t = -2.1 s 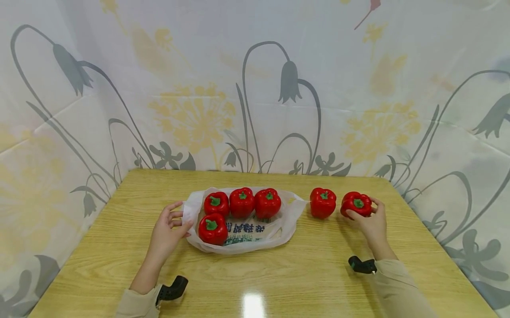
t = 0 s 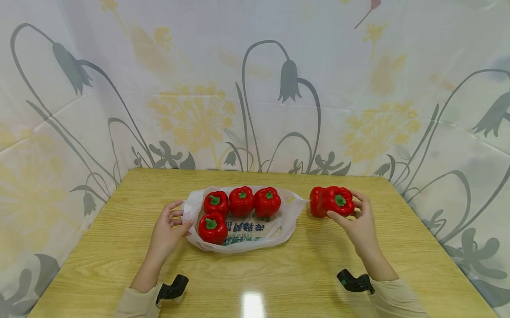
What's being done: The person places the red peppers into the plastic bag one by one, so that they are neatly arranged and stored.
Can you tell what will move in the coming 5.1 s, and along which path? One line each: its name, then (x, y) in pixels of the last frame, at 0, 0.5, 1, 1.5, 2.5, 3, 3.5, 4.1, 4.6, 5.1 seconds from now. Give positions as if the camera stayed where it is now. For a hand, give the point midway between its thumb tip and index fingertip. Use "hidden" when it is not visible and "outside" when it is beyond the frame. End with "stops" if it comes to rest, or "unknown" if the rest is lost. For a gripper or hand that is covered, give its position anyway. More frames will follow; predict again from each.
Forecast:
red bell pepper: (338, 202) (328, 201) (315, 203) (304, 204) (280, 209) (271, 212) (261, 216) (250, 222) (246, 225) (242, 225)
right hand: (341, 199) (331, 198) (319, 201) (308, 202) (286, 205) (275, 208) (265, 213) (253, 219) (248, 222) (247, 223)

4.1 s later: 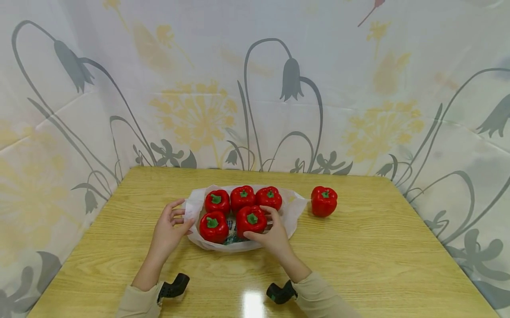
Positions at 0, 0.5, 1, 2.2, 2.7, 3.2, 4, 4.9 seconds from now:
right hand: (254, 218) (249, 221) (248, 223) (272, 223) (284, 221) (293, 219) (305, 219) (320, 215)

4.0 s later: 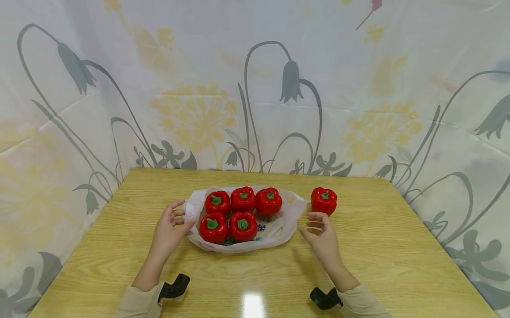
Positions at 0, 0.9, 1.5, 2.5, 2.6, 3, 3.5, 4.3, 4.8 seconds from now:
right hand: (305, 220) (320, 216) (329, 210) (330, 199) (330, 199) (330, 201) stops

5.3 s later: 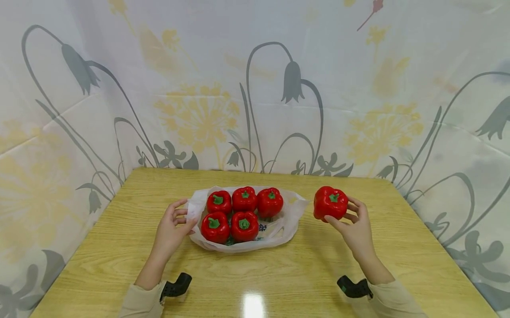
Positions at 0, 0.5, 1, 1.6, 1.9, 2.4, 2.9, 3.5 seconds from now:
red bell pepper: (330, 204) (325, 206) (314, 209) (295, 211) (287, 212) (278, 218) (272, 223) hidden
right hand: (338, 206) (333, 208) (322, 210) (303, 211) (294, 212) (285, 216) (280, 222) unknown

